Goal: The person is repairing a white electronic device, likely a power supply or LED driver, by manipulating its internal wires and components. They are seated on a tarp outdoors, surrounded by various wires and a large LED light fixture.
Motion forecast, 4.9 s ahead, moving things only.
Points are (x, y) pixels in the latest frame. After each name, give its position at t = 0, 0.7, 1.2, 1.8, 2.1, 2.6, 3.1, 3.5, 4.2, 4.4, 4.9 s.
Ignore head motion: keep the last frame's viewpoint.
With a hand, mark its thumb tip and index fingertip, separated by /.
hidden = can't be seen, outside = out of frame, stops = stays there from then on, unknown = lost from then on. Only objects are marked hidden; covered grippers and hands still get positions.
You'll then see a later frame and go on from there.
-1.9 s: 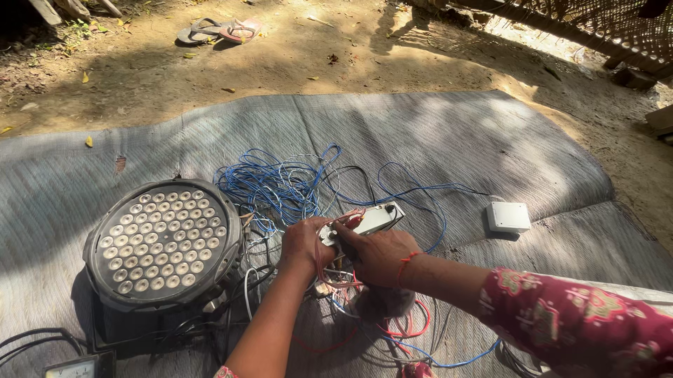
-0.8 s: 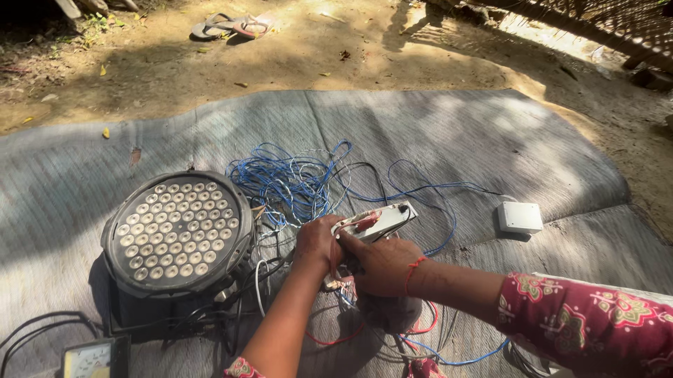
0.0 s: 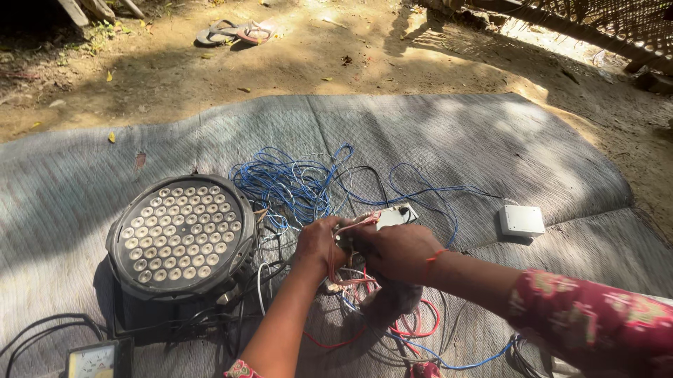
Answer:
dark grey cloth: (391, 295) (390, 295) (391, 278) (378, 285) (377, 288) (374, 286) stops
right hand: (364, 258)/(350, 237) (371, 264)/(369, 249) (383, 236)/(383, 225) (364, 229)/(366, 233) (354, 227)/(353, 225) (358, 240)/(344, 228) (351, 254)/(342, 244) (351, 239)/(342, 234) (348, 249)/(346, 241) (347, 239)/(346, 238) (343, 250)/(346, 239)

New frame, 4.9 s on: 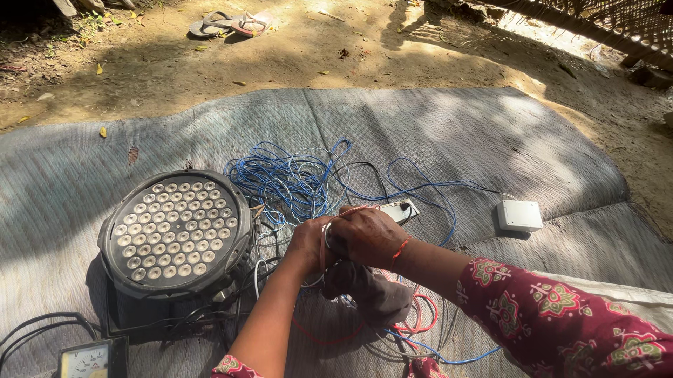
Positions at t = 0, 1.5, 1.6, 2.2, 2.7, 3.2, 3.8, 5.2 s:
white electronic box with attached wires: (370, 223) (369, 223) (369, 222) (363, 220) (382, 226) (383, 235) (388, 226) (395, 231)
dark grey cloth: (369, 289) (370, 289) (370, 289) (360, 285) (379, 277) (362, 267) (378, 291) (387, 286)
left hand: (342, 247)/(340, 224) (344, 251)/(339, 226) (345, 249)/(337, 228) (333, 231)/(331, 215) (361, 245)/(351, 220) (342, 258)/(346, 225) (349, 256)/(350, 227) (356, 250)/(353, 230)
right hand: (339, 248)/(342, 237) (338, 247)/(339, 241) (334, 248)/(338, 238) (350, 228)/(339, 219) (379, 235)/(377, 228) (361, 253)/(355, 244) (359, 243)/(359, 241) (367, 237)/(366, 231)

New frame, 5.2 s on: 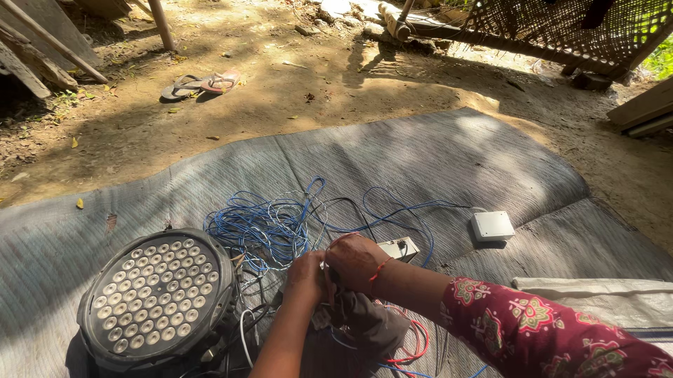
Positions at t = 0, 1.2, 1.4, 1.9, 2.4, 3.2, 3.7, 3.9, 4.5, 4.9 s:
dark grey cloth: (366, 318) (371, 327) (372, 326) (367, 326) (384, 305) (382, 309) (373, 314) stops
left hand: (333, 285)/(328, 265) (334, 297)/(328, 278) (335, 292)/(328, 274) (328, 293)/(326, 269) (329, 294)/(328, 263) (347, 290)/(336, 264) stops
right hand: (340, 271)/(339, 265) (335, 282)/(333, 275) (334, 281)/(334, 276) (340, 287)/(338, 275) (398, 246)/(398, 240) (390, 254)/(382, 249) (366, 263)/(362, 255) (377, 267)/(370, 253) (393, 268)/(382, 247) (394, 279)/(382, 254)

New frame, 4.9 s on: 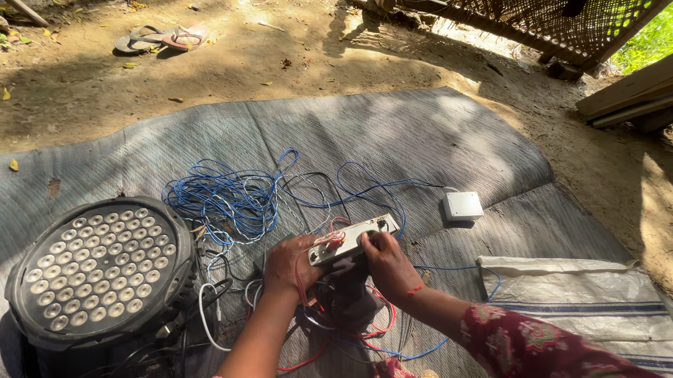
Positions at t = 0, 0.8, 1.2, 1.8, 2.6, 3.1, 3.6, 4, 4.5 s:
dark grey cloth: (350, 294) (358, 279) (354, 284) (357, 282) (354, 285) (346, 295) (349, 291) (346, 293) (356, 285)
right hand: (373, 258)/(362, 233) (389, 219)/(386, 214) (381, 237)/(379, 230) (384, 225)/(382, 210) (382, 233)/(379, 223) (348, 246)/(345, 239) (361, 237)/(357, 229) (355, 245)/(350, 238) (393, 245)/(388, 237)

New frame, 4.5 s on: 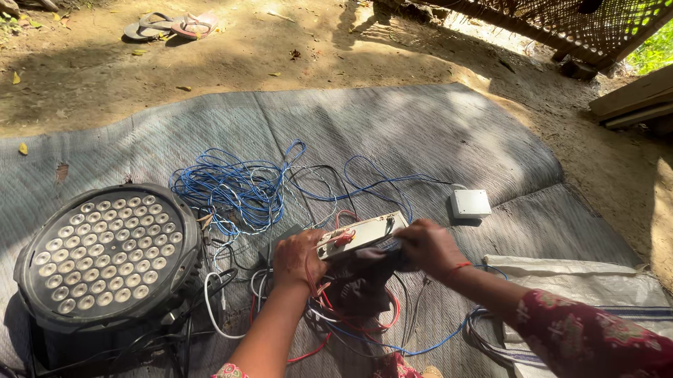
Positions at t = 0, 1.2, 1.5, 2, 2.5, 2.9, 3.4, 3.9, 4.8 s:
white electronic box with attached wires: (362, 236) (362, 235) (363, 236) (363, 241) (353, 252) (349, 258) (321, 231) (305, 241) (316, 249)
dark grey cloth: (364, 279) (359, 281) (359, 283) (369, 279) (372, 281) (379, 290) (375, 269) (390, 255) (373, 288)
left hand: (323, 259)/(323, 242) (331, 256)/(326, 237) (326, 259)/(326, 241) (325, 262)/(327, 245) (307, 250)/(284, 252) (322, 258)/(328, 255) (285, 253)/(287, 247) (271, 262)/(274, 255) (277, 247)/(257, 250)
right hand: (402, 241)/(397, 233) (387, 226)/(391, 219) (386, 234)/(388, 228) (416, 216)/(419, 213) (407, 225)/(409, 223) (415, 234)/(417, 232) (417, 227)/(418, 225) (427, 189)/(424, 185) (316, 268)/(318, 249)

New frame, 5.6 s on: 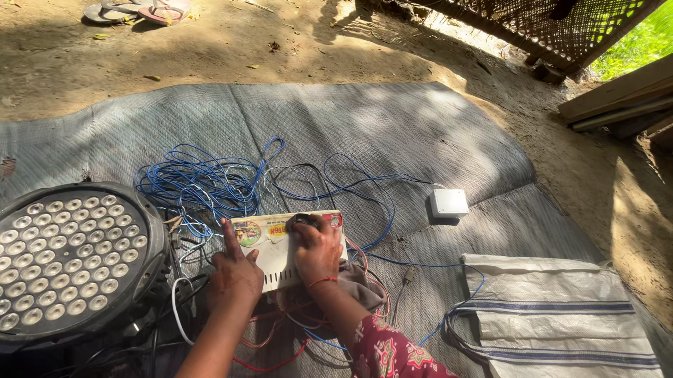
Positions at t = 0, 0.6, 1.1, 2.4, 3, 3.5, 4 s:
dark grey cloth: (347, 281) (345, 277) (343, 278) (345, 292) (355, 296) (344, 300) (344, 308)
left hand: (256, 254)/(220, 221) (282, 277)/(219, 219) (278, 280)/(220, 217) (279, 275)/(222, 217) (264, 268)/(224, 218) (262, 265)/(224, 217) (259, 264)/(222, 218)
right hand: (298, 238)/(295, 225) (281, 237)/(281, 229) (274, 238)/(275, 235) (290, 255)/(289, 250) (293, 278)/(288, 270) (280, 284)/(275, 276) (275, 291)/(266, 287)

